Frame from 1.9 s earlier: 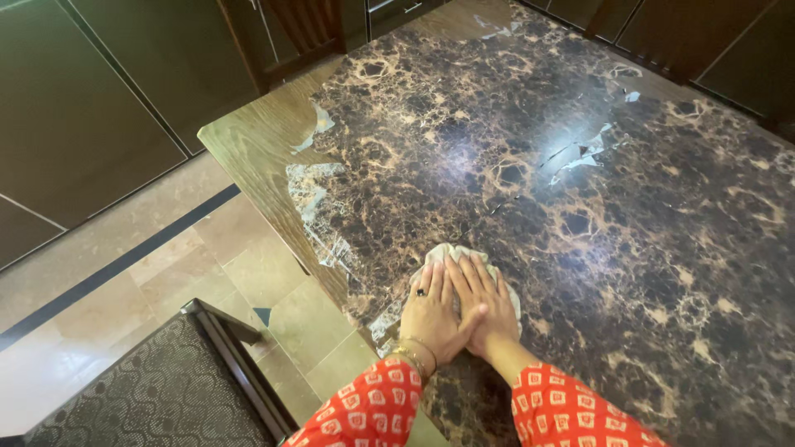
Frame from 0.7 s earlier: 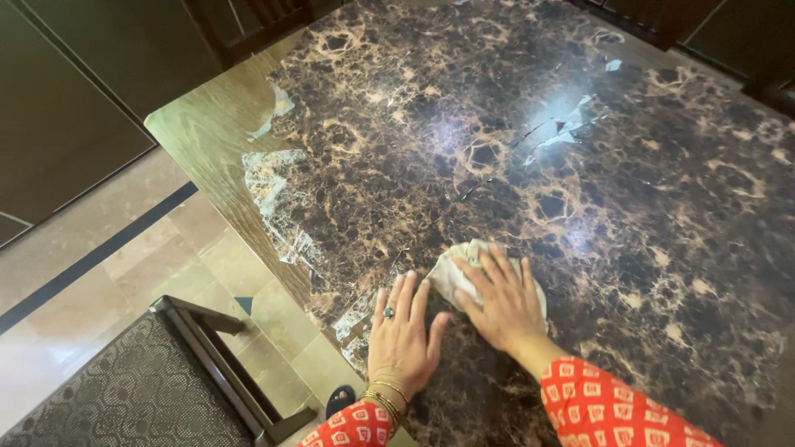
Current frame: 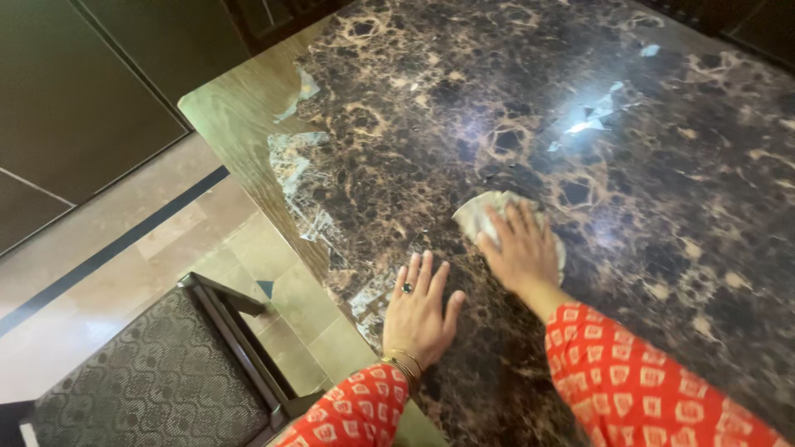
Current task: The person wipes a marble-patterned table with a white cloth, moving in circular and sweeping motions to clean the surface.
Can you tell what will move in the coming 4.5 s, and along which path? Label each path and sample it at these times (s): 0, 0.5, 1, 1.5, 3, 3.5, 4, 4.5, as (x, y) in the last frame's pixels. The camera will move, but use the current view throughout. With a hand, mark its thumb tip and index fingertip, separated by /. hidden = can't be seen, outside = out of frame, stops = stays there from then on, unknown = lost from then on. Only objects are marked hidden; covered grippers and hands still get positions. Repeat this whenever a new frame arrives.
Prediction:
white cloth: (509, 233) (495, 408) (555, 366) (567, 269) (624, 291) (611, 333) outside (669, 397)
left hand: (460, 291)/(441, 261) (456, 333)/(447, 293) (503, 359)/(488, 311) (511, 352)/(490, 302) (555, 352)/(534, 304) (550, 347)/(535, 302) (570, 382)/(558, 329) (578, 386)/(562, 329)
right hand: (478, 233)/(487, 201) (465, 438)/(458, 384) (517, 380)/(515, 331) (540, 259)/(555, 231) (587, 285)/(608, 255) (576, 319)/(602, 291) outside/(579, 425) (631, 387)/(654, 352)

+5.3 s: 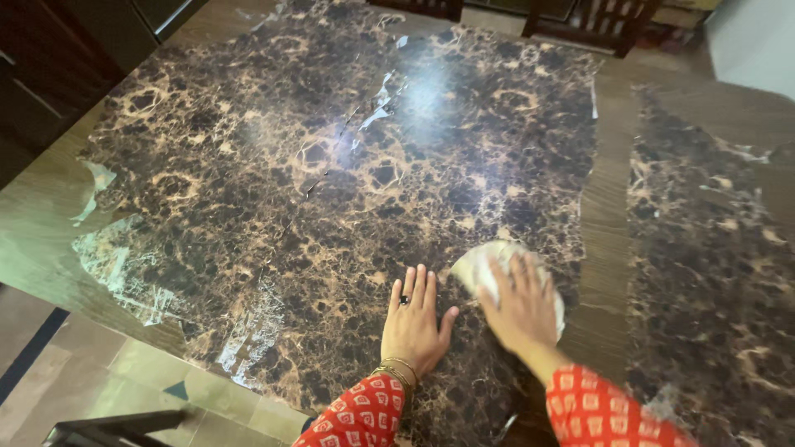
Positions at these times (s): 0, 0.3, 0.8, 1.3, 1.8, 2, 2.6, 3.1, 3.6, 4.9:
white cloth: (508, 284) (486, 349) (393, 357) (330, 283) (311, 275) (311, 304) (243, 272) (217, 218) (215, 194) (130, 259)
left hand: (453, 307)/(427, 272) (438, 327)/(420, 290) (312, 327)/(294, 297) (284, 315)/(266, 291) (278, 311)/(248, 285) (275, 317)/(248, 289) (179, 277)/(154, 258) (128, 230)/(110, 215) (138, 235)/(119, 222) (74, 231)/(60, 215)
right hand: (482, 290)/(494, 257) (455, 363)/(464, 318) (368, 384)/(362, 340) (309, 309)/(298, 272) (283, 290)/(283, 256) (284, 325)/(271, 288) (218, 297)/(209, 263) (187, 234)/(193, 202) (184, 202)/(195, 173) (102, 290)/(92, 271)

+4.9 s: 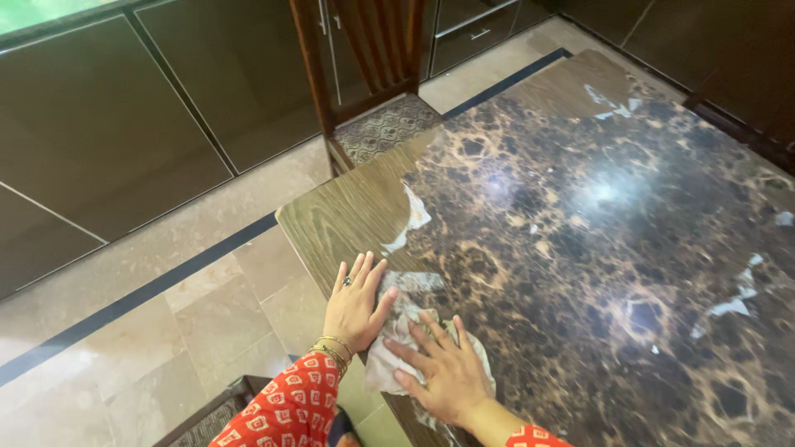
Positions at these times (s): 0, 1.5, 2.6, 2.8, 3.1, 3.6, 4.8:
white cloth: (429, 355) (367, 301) (304, 228) (324, 245) (329, 271) (346, 214) (392, 200)
left hand: (393, 292)/(381, 261) (316, 260)/(300, 239) (282, 227)/(270, 211) (285, 221)/(276, 206) (290, 215)/(288, 204) (313, 197)/(310, 181) (335, 212)/(333, 194)
right hand: (396, 377)/(389, 341) (341, 323)/(332, 286) (284, 233)/(279, 203) (302, 260)/(301, 232) (312, 289)/(310, 259) (316, 231)/(322, 198) (375, 195)/(403, 177)

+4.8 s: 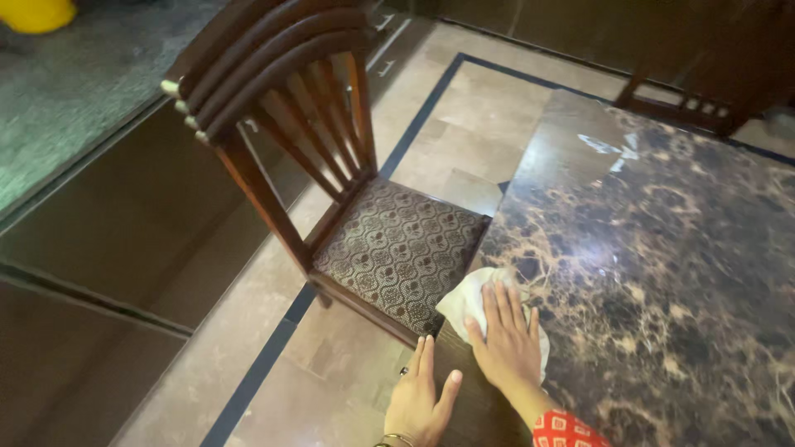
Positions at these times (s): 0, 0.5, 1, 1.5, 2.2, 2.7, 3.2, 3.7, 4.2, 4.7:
white cloth: (493, 317) (495, 377) (517, 371) (530, 316) (547, 256) (526, 324) (564, 303) (599, 258) (590, 272) (578, 334)
left hand: (456, 374)/(424, 338) (464, 366)/(462, 332) (491, 347)/(479, 312) (508, 286)/(495, 258) (521, 295)/(508, 257) (515, 299)/(513, 265) (546, 276)/(543, 240) (552, 279)/(546, 238) (560, 271)/(554, 232) (563, 279)/(560, 239)
right hand: (471, 318)/(491, 283) (461, 377)/(490, 341) (484, 355)/(495, 318) (498, 304)/(507, 270) (517, 246)/(533, 223) (497, 315)/(520, 289) (529, 287)/(552, 261) (573, 243)/(598, 225) (568, 254)/(601, 241) (548, 315)/(581, 295)

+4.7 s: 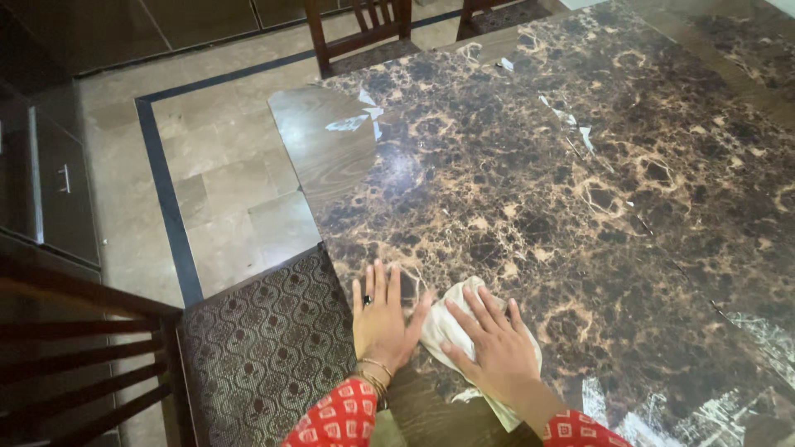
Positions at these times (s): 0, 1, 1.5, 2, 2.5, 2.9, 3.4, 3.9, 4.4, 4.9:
white cloth: (479, 338) (488, 229) (492, 291) (520, 290) (534, 228) (601, 215) (607, 284) (592, 303) (612, 248) (617, 177)
left hand: (427, 301)/(391, 264) (473, 305)/(437, 265) (466, 293)/(433, 253) (497, 288)/(462, 249) (495, 291)/(455, 252) (497, 290)/(456, 249) (503, 282)/(462, 243) (498, 287)/(472, 248) (509, 272)/(483, 236) (514, 266)/(487, 230)
right hand: (446, 345)/(451, 300) (458, 225)/(470, 194) (455, 295)/(461, 252) (484, 293)/(485, 253) (507, 223)/(510, 195) (575, 198)/(589, 175) (581, 264)/(602, 237) (561, 303)/(567, 260) (582, 248)/(584, 215) (595, 156)/(612, 139)

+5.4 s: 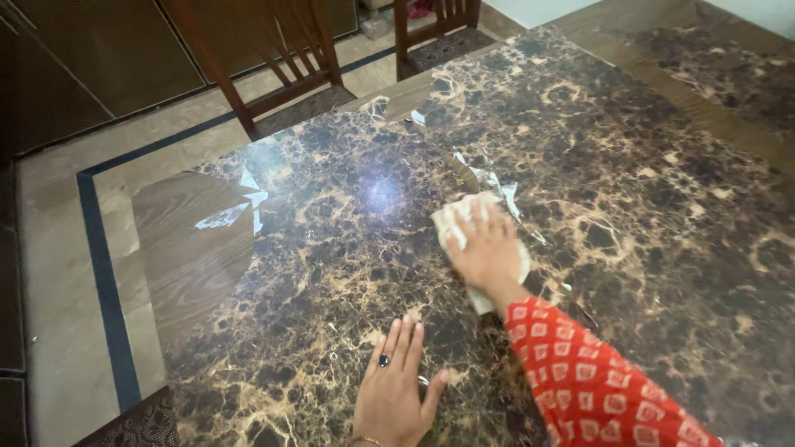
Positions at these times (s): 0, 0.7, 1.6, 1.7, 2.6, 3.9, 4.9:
white cloth: (481, 246) (451, 344) (494, 226) (502, 228) (482, 313) (457, 255) (380, 350)
left hand: (446, 369)/(415, 323) (442, 376)/(417, 317) (450, 337)/(425, 290) (449, 342)/(425, 298) (450, 327)/(421, 283) (459, 318)/(436, 271) (325, 420)/(295, 372)
right hand: (447, 236)/(457, 207) (420, 352)/(422, 306) (467, 211)/(490, 184) (476, 206)/(504, 181) (451, 302)/(467, 264) (428, 247)/(439, 214) (349, 349)/(345, 308)

